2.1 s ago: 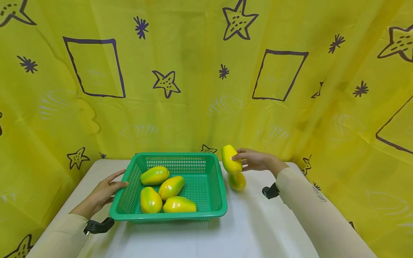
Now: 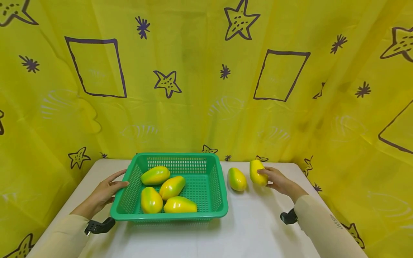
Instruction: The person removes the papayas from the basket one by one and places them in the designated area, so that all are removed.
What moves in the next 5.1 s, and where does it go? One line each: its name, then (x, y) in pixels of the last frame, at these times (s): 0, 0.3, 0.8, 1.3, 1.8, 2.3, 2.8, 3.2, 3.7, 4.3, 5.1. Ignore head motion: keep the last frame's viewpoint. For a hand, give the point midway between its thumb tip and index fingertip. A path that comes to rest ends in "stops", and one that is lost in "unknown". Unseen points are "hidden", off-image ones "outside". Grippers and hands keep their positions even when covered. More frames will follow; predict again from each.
yellow-green papaya: (258, 173) (257, 177) stops
right hand: (264, 171) (263, 174) (262, 177) (261, 178) (261, 177) (260, 176) (260, 175) (260, 175) (261, 176) (262, 175) (261, 155)

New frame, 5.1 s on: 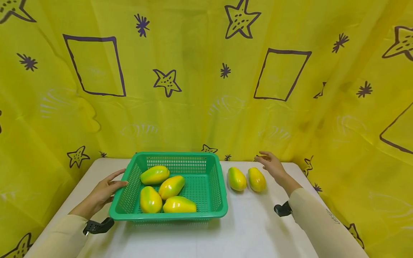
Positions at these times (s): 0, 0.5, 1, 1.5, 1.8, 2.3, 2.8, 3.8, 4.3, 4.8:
right hand: (261, 155) (240, 153) (215, 163) (196, 177) (189, 184) (184, 190) (181, 196) (180, 201) stops

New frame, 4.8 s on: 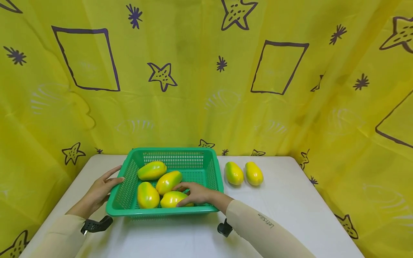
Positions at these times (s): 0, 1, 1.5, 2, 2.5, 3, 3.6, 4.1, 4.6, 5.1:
yellow-green papaya: (177, 200) (177, 200) (176, 199) (176, 199) (176, 197) (175, 196) (174, 195) (174, 193) (180, 191) (190, 188)
right hand: (177, 199) (177, 199) (177, 199) (177, 197) (176, 194) (176, 193) (175, 191) (175, 189) (181, 187) (190, 185)

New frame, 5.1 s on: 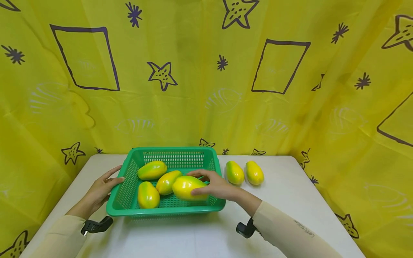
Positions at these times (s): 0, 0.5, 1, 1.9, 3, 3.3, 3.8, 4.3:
yellow-green papaya: (190, 188) (202, 185) (219, 181) (253, 173) (277, 170) (278, 172) (276, 176) (276, 178)
right hand: (191, 185) (203, 181) (221, 176) (256, 167) (281, 164) (282, 167) (282, 172) (282, 173)

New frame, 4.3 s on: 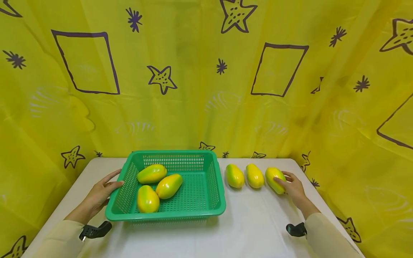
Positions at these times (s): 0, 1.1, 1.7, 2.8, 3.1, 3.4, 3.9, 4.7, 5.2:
right hand: (283, 175) (282, 174) (283, 173) (281, 158) (267, 151) (247, 150) (214, 153) (184, 169) (183, 174)

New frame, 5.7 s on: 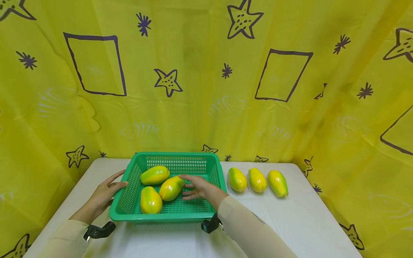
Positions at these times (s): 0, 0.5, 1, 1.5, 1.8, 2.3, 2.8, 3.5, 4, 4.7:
right hand: (186, 178) (187, 180) (190, 175) (186, 174) (184, 176) (181, 179) stops

